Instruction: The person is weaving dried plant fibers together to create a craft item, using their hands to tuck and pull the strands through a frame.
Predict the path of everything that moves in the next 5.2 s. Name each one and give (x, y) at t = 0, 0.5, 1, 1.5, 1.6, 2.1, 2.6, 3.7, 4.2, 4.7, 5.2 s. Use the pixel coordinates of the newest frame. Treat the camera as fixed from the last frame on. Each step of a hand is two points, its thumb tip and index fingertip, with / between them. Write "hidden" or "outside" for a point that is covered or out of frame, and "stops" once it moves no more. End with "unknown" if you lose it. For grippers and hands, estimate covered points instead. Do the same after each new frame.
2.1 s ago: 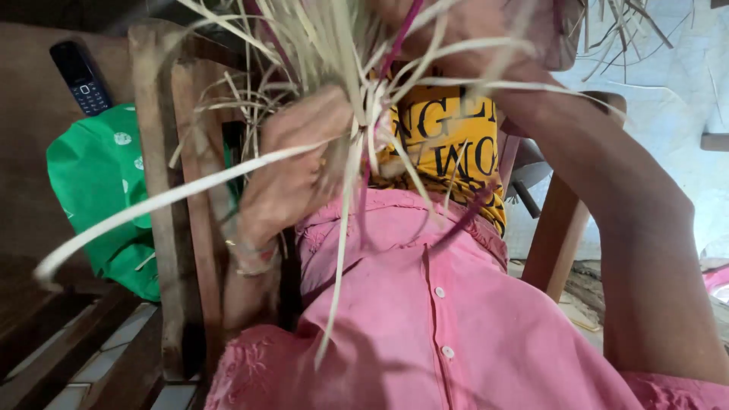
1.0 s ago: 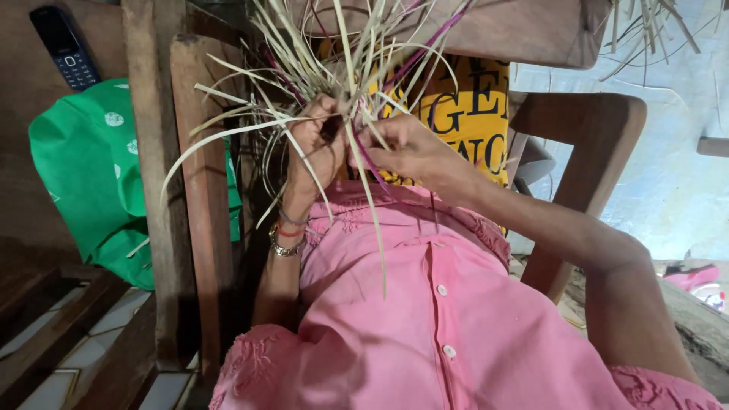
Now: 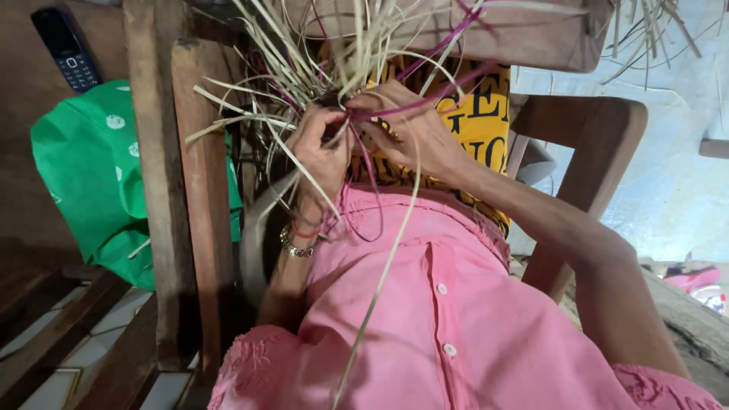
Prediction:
woven straw craft with cream and purple strands: (342, 102) (340, 101) (338, 103) (358, 110) (359, 107) (334, 98) (334, 97) (346, 101) (345, 92) (345, 87) (351, 88)
left hand: (345, 118)/(345, 117) (343, 116)/(348, 105) (340, 108)/(341, 112) (325, 102)/(332, 102) (334, 102)/(338, 101) (337, 113)/(343, 119) (329, 119)/(333, 118) (338, 123)/(343, 122) (352, 117)/(356, 107) (346, 105)/(356, 110) (350, 108)/(361, 111)
right hand: (366, 125)/(356, 104) (360, 120)/(359, 104) (357, 149)/(357, 147) (337, 203)/(340, 187) (334, 204)/(339, 188) (377, 103)/(353, 97) (349, 123)/(344, 104) (367, 124)/(378, 127) (359, 110)/(366, 123) (364, 104)/(360, 87) (367, 107)/(370, 99)

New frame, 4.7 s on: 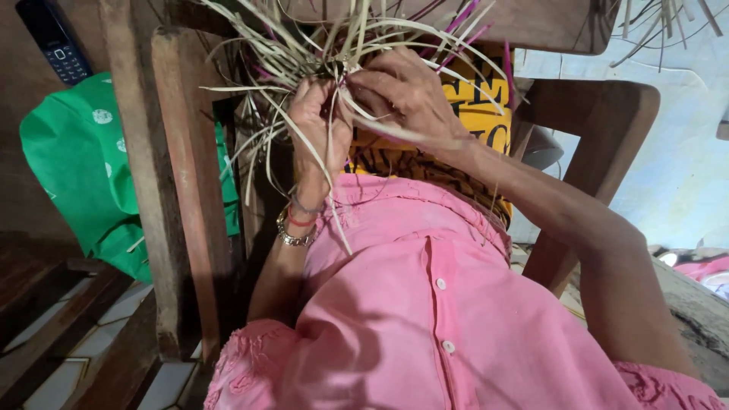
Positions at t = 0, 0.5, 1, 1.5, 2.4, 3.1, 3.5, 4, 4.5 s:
woven straw craft with cream and purple strands: (336, 74) (343, 75) (353, 83) (368, 85) (371, 89) (372, 90) (373, 89) (373, 85) (377, 83)
left hand: (338, 94)/(349, 99) (342, 97)/(354, 100) (351, 96)/(349, 90) (359, 106)/(361, 88) (361, 108)/(362, 107) (362, 104)/(364, 115) (362, 104)/(366, 106) (379, 105)/(377, 105) (381, 97)/(376, 103)
right hand: (355, 92)/(351, 74) (360, 96)/(364, 87) (387, 108)/(385, 111) (389, 107)/(390, 111) (396, 119)/(388, 111) (388, 117)/(390, 122) (395, 104)/(389, 95) (413, 112)/(400, 105) (596, 129)/(541, 139)

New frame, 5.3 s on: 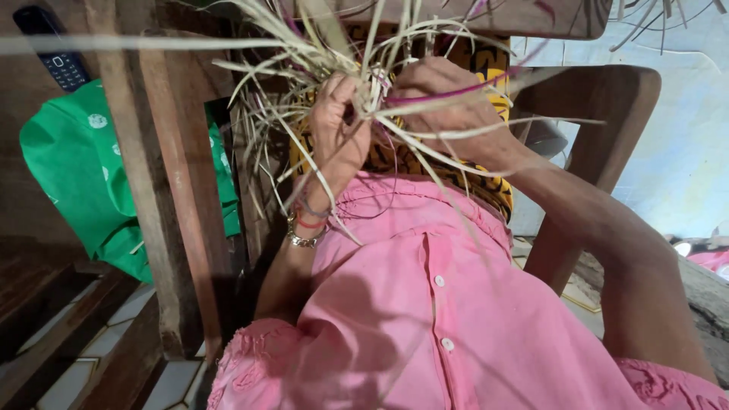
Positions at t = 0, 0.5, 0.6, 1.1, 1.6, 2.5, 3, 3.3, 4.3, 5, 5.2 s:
woven straw craft with cream and purple strands: (367, 89) (380, 104) (374, 98) (365, 102) (378, 120) (382, 118) (378, 122) (379, 124) (383, 112) (389, 109) (392, 109)
left hand: (373, 94)/(372, 100) (372, 115)/(363, 79) (355, 114)/(359, 85) (374, 110)/(371, 118) (393, 135)/(387, 134) (380, 126)/(381, 106) (383, 127)/(381, 129) (384, 123)/(382, 125) (415, 122)/(405, 130) (409, 124)/(398, 125) (408, 121)/(397, 122)
right hand: (392, 117)/(390, 109) (437, 170)/(412, 157) (420, 118)/(408, 108) (385, 120)/(387, 115) (355, 181)/(361, 185) (370, 187)/(372, 192) (380, 187)/(375, 191) (384, 173)/(382, 171) (375, 168)/(379, 166) (384, 166)/(386, 164) (382, 156)/(387, 160)

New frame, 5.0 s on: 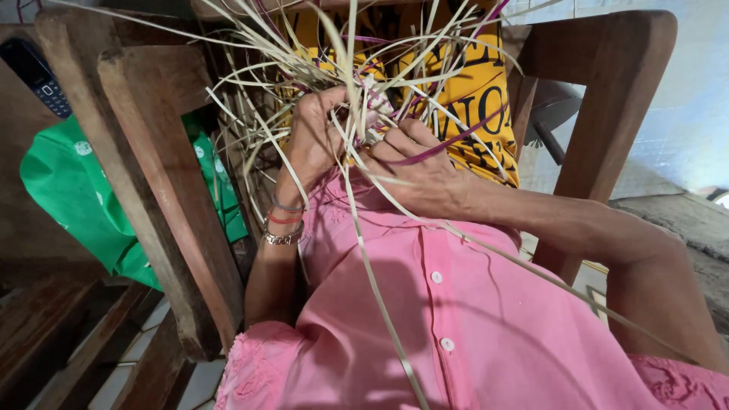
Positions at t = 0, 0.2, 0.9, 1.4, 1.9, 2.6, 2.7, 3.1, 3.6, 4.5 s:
woven straw craft with cream and purple strands: (362, 102) (365, 103) (365, 99) (363, 83) (367, 80) (370, 77) (371, 76) (374, 74) (369, 89) (348, 112)
left hand: (386, 116)/(376, 117) (382, 114)/(373, 116) (383, 113)/(382, 112) (367, 100)/(363, 92) (372, 90)/(369, 83) (389, 86)/(372, 90) (386, 85)/(369, 92) (386, 79)/(377, 88) (369, 105)/(365, 108) (348, 143)/(350, 128)
right hand: (363, 165)/(366, 162) (360, 155)/(367, 157) (369, 165)/(357, 150) (377, 152)/(367, 130) (372, 136)/(367, 133) (363, 132)/(364, 136) (363, 126)/(365, 136) (367, 148)/(366, 150) (415, 109)/(403, 110) (354, 89)/(353, 101)

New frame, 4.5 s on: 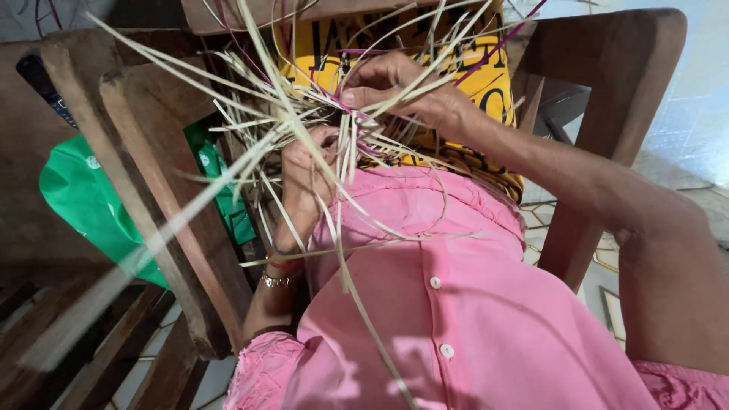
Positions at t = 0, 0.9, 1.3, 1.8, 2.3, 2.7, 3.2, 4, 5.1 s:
woven straw craft with cream and purple strands: (339, 120) (339, 136) (318, 128) (329, 128) (331, 126) (344, 128) (345, 124) (350, 122) (338, 112)
left hand: (342, 149)/(344, 134) (336, 164)/(341, 160) (326, 162)/(329, 153) (333, 152)/(335, 152) (340, 155)/(344, 144) (340, 141)/(340, 132) (359, 150)/(356, 138) (360, 154)/(360, 141) (347, 128)/(349, 128)
right hand: (340, 100)/(341, 110) (368, 174)/(374, 163) (330, 159)/(320, 139) (349, 164)/(339, 151) (347, 150)/(347, 140) (358, 153)/(355, 141) (360, 168)/(360, 158) (374, 156)/(366, 148) (369, 144)/(354, 129)

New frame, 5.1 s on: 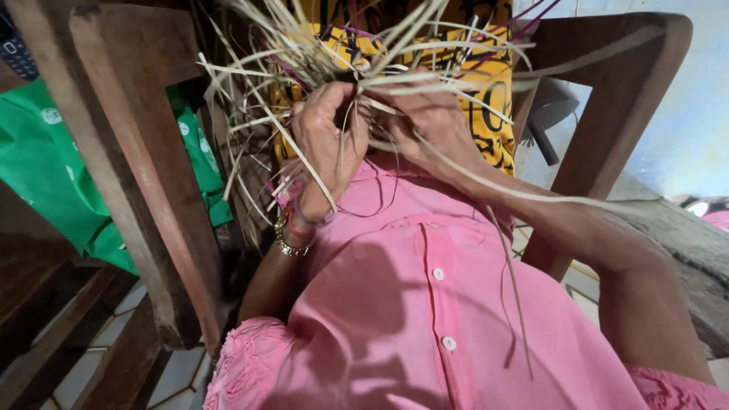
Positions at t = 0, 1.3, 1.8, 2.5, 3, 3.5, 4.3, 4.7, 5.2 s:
woven straw craft with cream and purple strands: (355, 82) (370, 90) (371, 90) (373, 89) (373, 89) (368, 85) stops
left hand: (364, 99)/(363, 101) (366, 112)/(364, 102) (367, 113)/(368, 102) (372, 107)/(377, 105) (371, 110)/(372, 103) (377, 111)/(368, 99) (364, 101)/(368, 98) (369, 101)/(371, 99) (367, 89)/(363, 106)
right hand: (385, 120)/(369, 102) (401, 107)/(393, 95) (402, 110)/(397, 107) (395, 126)/(394, 128) (398, 123)/(387, 115) (396, 104)/(396, 94) (414, 211)/(419, 213) (379, 107)/(389, 105) (365, 155)/(360, 150)

